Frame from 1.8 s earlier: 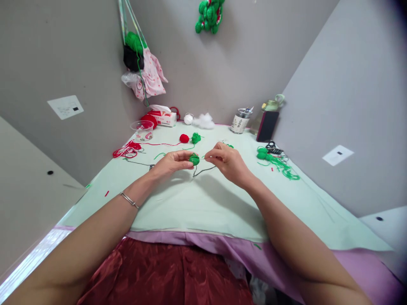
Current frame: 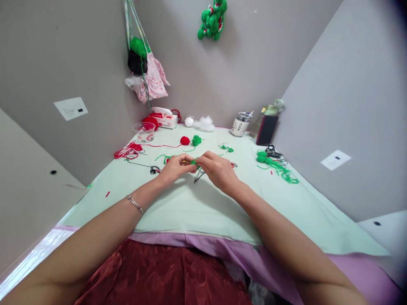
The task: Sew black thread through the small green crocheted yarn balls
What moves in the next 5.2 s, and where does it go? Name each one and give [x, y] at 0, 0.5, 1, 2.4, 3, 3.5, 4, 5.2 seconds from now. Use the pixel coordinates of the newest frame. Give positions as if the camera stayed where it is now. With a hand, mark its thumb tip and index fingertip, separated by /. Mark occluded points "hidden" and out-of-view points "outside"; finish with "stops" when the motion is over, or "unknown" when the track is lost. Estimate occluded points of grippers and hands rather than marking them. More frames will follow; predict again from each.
small green crocheted ball: [193, 163] [180, 157] [181, 153] [153, 142] [191, 154] [193, 156] [192, 157] [194, 160]
needle with black thread: [198, 177] [213, 182] [235, 190] hidden [216, 182] [206, 176] [205, 176] [210, 181]
left hand: [199, 166]/[195, 163] [182, 160]/[177, 156] [186, 156]/[179, 152] [156, 146]/[151, 142] [193, 159]/[191, 151] [195, 161]/[194, 152] [195, 161]/[194, 152] [199, 165]/[197, 157]

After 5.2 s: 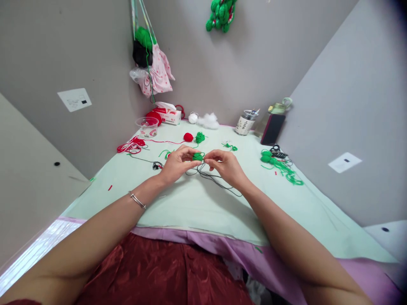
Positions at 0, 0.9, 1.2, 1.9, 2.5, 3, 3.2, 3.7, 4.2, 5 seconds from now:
small green crocheted ball: [198, 157] [204, 169] [188, 154] [193, 158] [193, 156] [197, 161] [198, 161] [196, 157] [195, 158] [196, 161]
needle with black thread: [214, 179] [221, 180] [242, 148] [213, 168] [212, 168] [202, 175] [196, 179] [211, 176] [217, 176] [228, 160]
left hand: [203, 163]/[201, 155] [208, 172]/[204, 165] [191, 150]/[188, 154] [197, 153]/[192, 161] [194, 151]/[196, 156] [201, 155]/[201, 163] [201, 155]/[199, 164] [195, 150]/[199, 159] [196, 151]/[199, 161] [197, 156]/[198, 161]
right hand: [205, 161]/[205, 162] [231, 132]/[231, 136] [297, 125]/[311, 140] [222, 146]/[220, 154] [219, 149]/[217, 154] [205, 163]/[203, 165] [202, 183]/[200, 184] [212, 154]/[209, 152] [212, 159]/[209, 166] [245, 141]/[241, 153]

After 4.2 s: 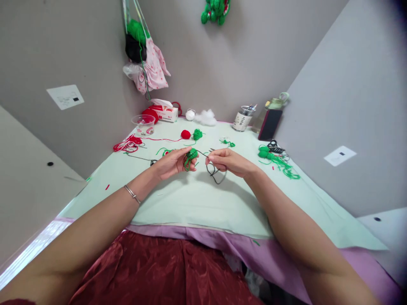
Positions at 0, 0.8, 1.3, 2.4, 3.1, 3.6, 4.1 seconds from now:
small green crocheted ball: [192, 154] [194, 158] [189, 156] [195, 162] [192, 157] [194, 160] [194, 159]
needle with black thread: [215, 172] [226, 156] [225, 168] [224, 168] [224, 168] [222, 173] [220, 170]
orange thread snips: [224, 156] [224, 156] [224, 156] [229, 159] [219, 147] [207, 157] [215, 152]
left hand: [193, 148]/[196, 157] [194, 153]/[195, 158] [192, 151]/[197, 155] [197, 162]/[203, 155] [196, 159]/[199, 145] [198, 162]/[202, 148] [197, 158]/[200, 147]
right hand: [209, 155]/[206, 163] [242, 136]/[238, 149] [233, 148]/[232, 152] [224, 154]/[224, 152] [217, 145]/[214, 153] [201, 158]/[209, 167] [212, 151]/[206, 158]

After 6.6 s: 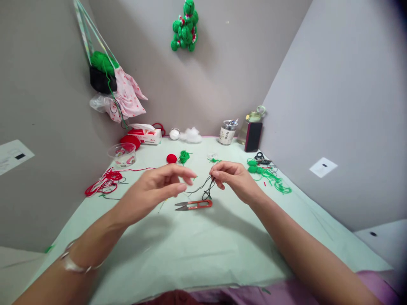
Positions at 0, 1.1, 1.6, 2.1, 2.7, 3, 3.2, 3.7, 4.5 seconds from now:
needle with black thread: [207, 188] [219, 167] [217, 165] [215, 158] [211, 195] [208, 198] [209, 197] [212, 189] [199, 175]
left hand: [183, 182]/[185, 169] [141, 176]/[141, 178] [131, 173]/[130, 173] unknown
right hand: [212, 173]/[211, 176] [301, 150]/[310, 154] [317, 152]/[323, 152] [326, 150]/[330, 151] [216, 168]/[208, 172] [203, 186]/[202, 195] [206, 180]/[206, 189] [193, 206]/[193, 216] [204, 176]/[204, 190]

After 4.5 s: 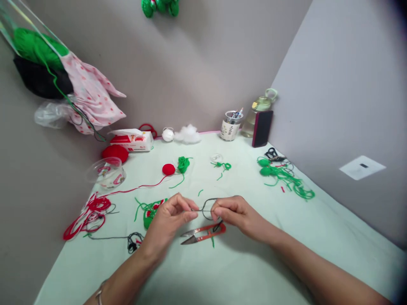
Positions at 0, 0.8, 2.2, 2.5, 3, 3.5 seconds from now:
needle with black thread: [207, 208] [223, 243] [252, 265] [262, 231] [229, 285] [220, 273]
left hand: [199, 212]/[187, 215] [203, 244]/[201, 241] [119, 234]/[113, 226] [102, 254]/[100, 232] [193, 254]/[196, 252] [206, 253]/[212, 248]
right hand: [214, 210]/[217, 226] [227, 227]/[228, 236] outside outside [214, 265]/[211, 268] [214, 261]/[216, 271]

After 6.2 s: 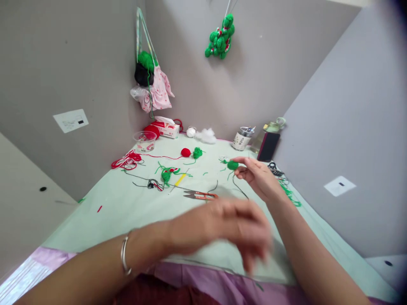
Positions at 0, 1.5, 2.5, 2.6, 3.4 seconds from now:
small green crocheted ball: [233, 165] [202, 173] [203, 180] [203, 180] [204, 176]
needle with black thread: [240, 189] [210, 193] stops
left hand: [216, 197]/[224, 201] [201, 174]/[198, 170] [197, 167]/[195, 164] [196, 167]/[195, 162] [206, 180]/[204, 173]
right hand: [245, 158]/[233, 161] [208, 186]/[211, 193] [205, 186]/[206, 193] [206, 186]/[207, 192] [210, 190]/[205, 186]

